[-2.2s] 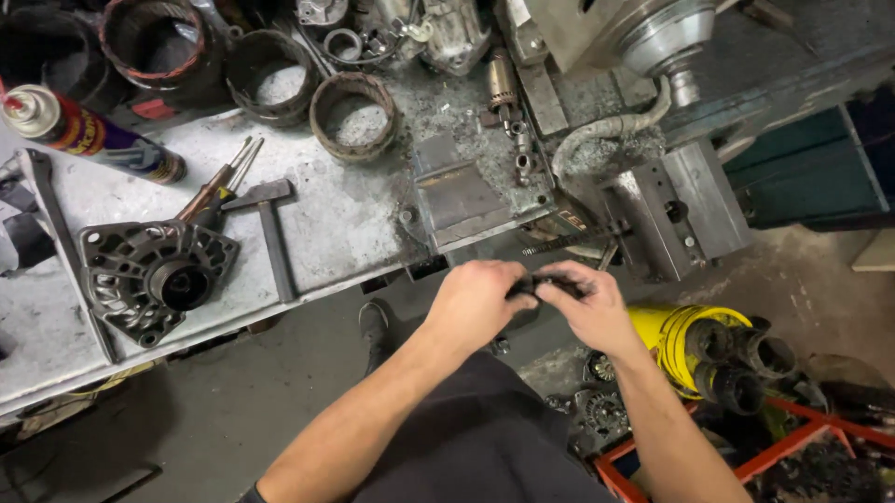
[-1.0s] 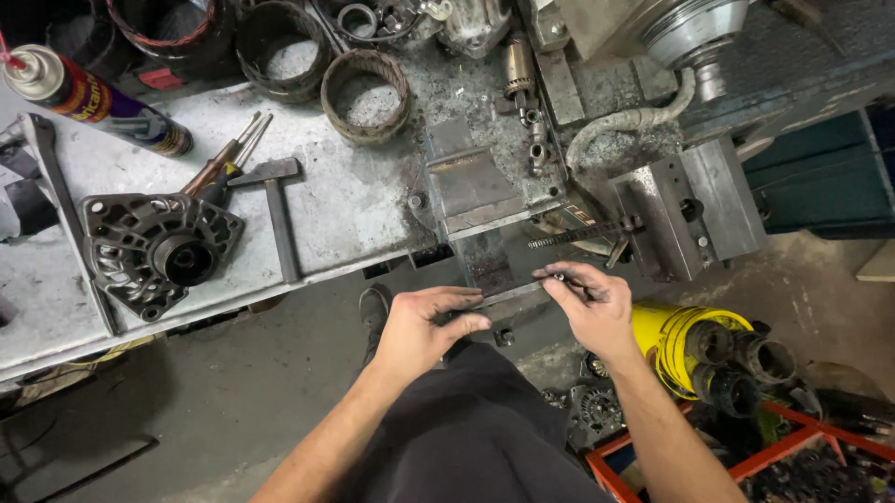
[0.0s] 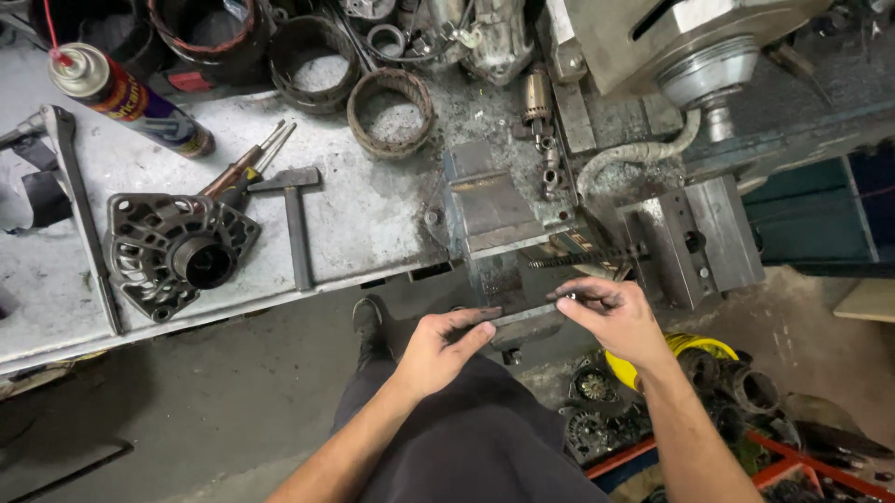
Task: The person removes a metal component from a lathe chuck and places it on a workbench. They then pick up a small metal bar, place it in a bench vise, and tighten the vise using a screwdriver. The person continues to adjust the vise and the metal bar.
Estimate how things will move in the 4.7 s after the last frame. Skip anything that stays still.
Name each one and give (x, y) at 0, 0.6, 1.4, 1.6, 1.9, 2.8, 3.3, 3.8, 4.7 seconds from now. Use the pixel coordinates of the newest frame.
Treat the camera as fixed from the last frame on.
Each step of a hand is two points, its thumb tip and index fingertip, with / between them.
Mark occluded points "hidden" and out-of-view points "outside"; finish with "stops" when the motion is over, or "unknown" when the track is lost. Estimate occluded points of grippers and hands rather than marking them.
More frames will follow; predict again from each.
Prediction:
flat metal bar with two holes (vise jaw plate): (524, 314) hidden hidden hidden hidden hidden hidden hidden (594, 352)
left hand: (490, 326)/(498, 319) (498, 341)/(504, 337) (503, 310)/(501, 316) (509, 277)/(504, 287) (480, 254)/(481, 257) (502, 218)/(497, 218) (501, 207)/(494, 205) (529, 250)/(524, 252) (573, 341)/(562, 341)
right hand: (563, 309)/(563, 296) (589, 314)/(575, 307) (654, 314)/(653, 322) (656, 363)/(651, 362) (654, 403)/(640, 393) (540, 312)/(537, 312) unknown

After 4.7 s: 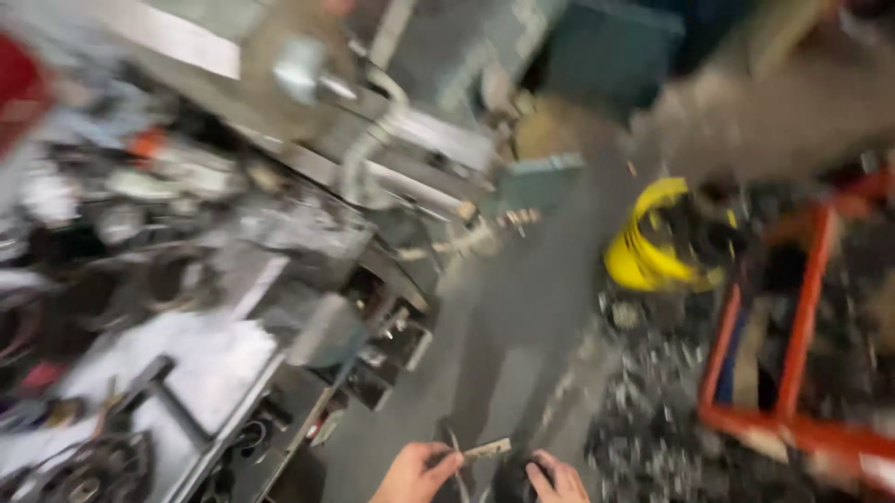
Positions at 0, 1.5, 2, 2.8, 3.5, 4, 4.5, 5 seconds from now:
flat metal bar with two holes (vise jaw plate): (487, 450) (307, 446) (321, 439) (319, 431) (329, 424) (347, 432) (358, 433) (352, 440)
left hand: (453, 459)/(450, 465) outside/(244, 476) (304, 488)/(281, 463) (293, 479)/(289, 460) (295, 478)/(302, 460) (316, 482)/(322, 470) outside/(318, 473) outside/(308, 484)
right hand: (531, 466)/(532, 456) (371, 382)/(350, 387) (361, 393)/(333, 401) (347, 376)/(344, 386) (359, 379)/(357, 383) (378, 386)/(376, 383) (396, 378)/(397, 372) (392, 390)/(395, 380)

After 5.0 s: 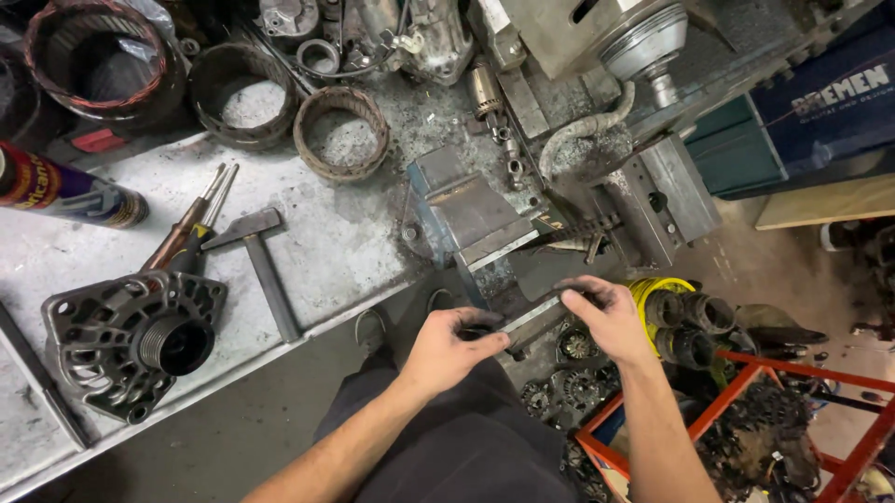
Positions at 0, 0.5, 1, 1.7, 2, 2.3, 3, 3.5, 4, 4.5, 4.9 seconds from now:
flat metal bar with two holes (vise jaw plate): (530, 313) (531, 309) (533, 317) (535, 318) (542, 328) (543, 325) (536, 331) (530, 335) (502, 350) (496, 346) (511, 342)
small metal screw: hidden (587, 298) hidden hidden hidden hidden hidden hidden hidden hidden (504, 333)
left hand: (507, 339)/(497, 321) (505, 340)/(498, 320) (502, 342)/(499, 325) (503, 340)/(496, 325) (501, 340)/(502, 335) (510, 342)/(506, 324) (513, 347)/(503, 334) (509, 356)/(502, 336) (499, 373)/(468, 314) (496, 363)/(481, 348) (499, 353)/(483, 340)
right hand: (563, 298)/(562, 290) (556, 309)/(565, 290) (557, 312)/(566, 300) (560, 320)/(570, 311) (575, 328)/(582, 327) (573, 323)/(574, 306) (564, 321)/(560, 316) (561, 329)/(550, 323) (507, 336)/(494, 314) (507, 339)/(503, 327) (516, 327)/(506, 320)

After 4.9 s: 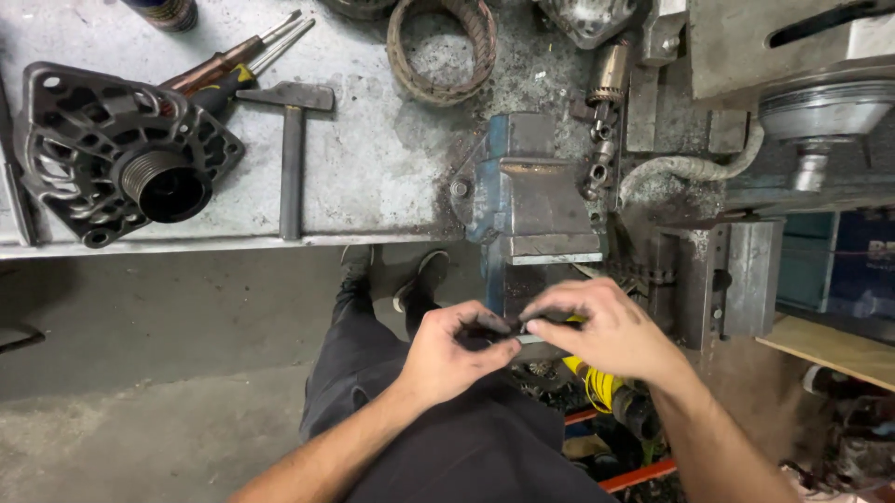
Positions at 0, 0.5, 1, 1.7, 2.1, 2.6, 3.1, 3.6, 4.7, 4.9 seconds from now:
flat metal bar with two holes (vise jaw plate): (529, 338) (533, 341) (531, 342) (536, 350) (529, 357) (525, 359) (543, 378) hidden (543, 327) (549, 328)
yellow and black screwdriver: (240, 77) (240, 77) (240, 77) (240, 77) (240, 77) (240, 77) (240, 77) (209, 162) (519, 209) (528, 220)
left hand: (514, 348)/(500, 332) (510, 347)/(501, 335) (511, 350)/(504, 336) (510, 354)/(501, 343) (510, 352)/(495, 333) (516, 353)/(504, 325) (520, 365)/(521, 348) (518, 367)/(513, 342) (517, 357)/(514, 339) (518, 362)/(506, 342)
right hand: (536, 324)/(527, 315) (535, 329)/(528, 326) (529, 332)/(525, 330) (514, 332)/(519, 327) (506, 338)/(513, 324) (505, 327)/(524, 333) (355, 220)/(359, 188) (262, 165)/(241, 141) (534, 225)/(523, 142) (540, 243)/(534, 164)

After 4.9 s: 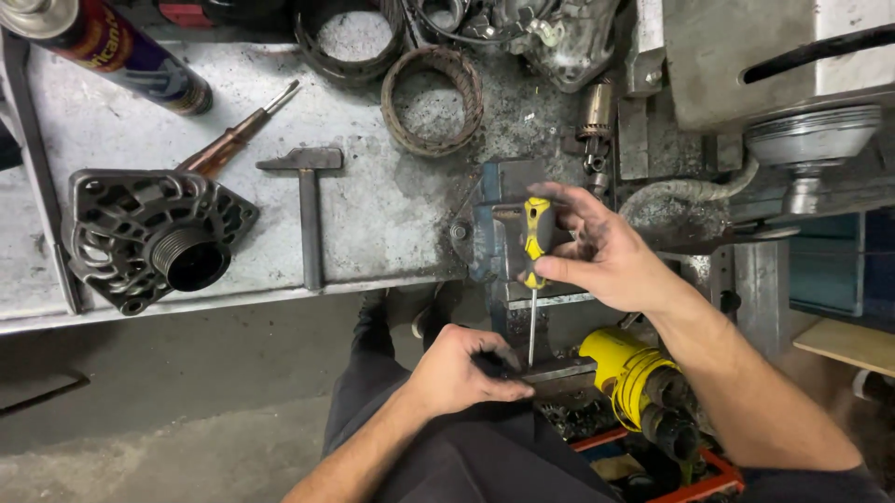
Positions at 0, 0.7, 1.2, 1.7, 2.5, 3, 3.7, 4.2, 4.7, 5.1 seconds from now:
yellow and black screwdriver: (534, 268) (516, 288) (532, 283) (526, 288) (511, 280) (528, 275) (515, 298) (505, 276) (512, 276) (503, 278)
left hand: (522, 393)/(509, 373) (520, 394)/(509, 361) (522, 357)/(511, 354) (515, 352)/(510, 350) (517, 325)/(512, 328) (517, 333)/(515, 331) (521, 270)/(468, 245) (507, 232)/(484, 184) (511, 216)/(487, 187) (519, 217)/(492, 189)
right hand: (541, 272)/(532, 192) (500, 245)/(497, 205) (500, 214)/(529, 203) (514, 204)/(520, 205) (490, 197)/(513, 202) (491, 198)/(528, 205) (469, 188)/(520, 193) (530, 279)/(543, 274) (505, 312)/(513, 297) (506, 313)/(519, 295)

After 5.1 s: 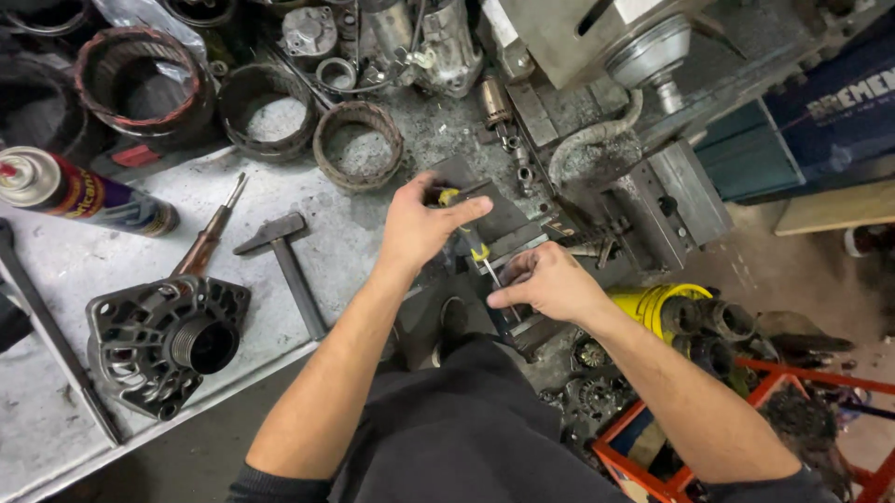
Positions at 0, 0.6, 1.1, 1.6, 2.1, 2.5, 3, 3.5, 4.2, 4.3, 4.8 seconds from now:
flat metal bar with two holes (vise jaw plate): (527, 323) (527, 323) (527, 323) (527, 323) (527, 323) (527, 323) (518, 309) (511, 296) (399, 321) (378, 323) (290, 300)
yellow and black screwdriver: (478, 253) (477, 250) (473, 254) (464, 258) (472, 259) (528, 203) (542, 236) (562, 221) (454, 243) (427, 244) (343, 215)
left hand: (489, 206)/(461, 188) (491, 216)/(465, 190) (482, 227)/(465, 199) (443, 236)/(451, 221) (463, 226)/(467, 225) (481, 313)/(468, 304) (488, 324)/(482, 320) (482, 318)/(478, 303) (371, 311)/(387, 309) (356, 312)/(371, 309) (277, 272)/(278, 277)
right hand: (493, 302)/(504, 285) (495, 300)/(506, 291) (491, 298)/(500, 299) (483, 300)/(495, 294) (481, 302)/(497, 291) (535, 260)/(525, 258) (530, 288)/(543, 288) (530, 277)/(563, 276) (444, 302)/(456, 300) (423, 302)/(451, 301) (346, 277)/(386, 269)

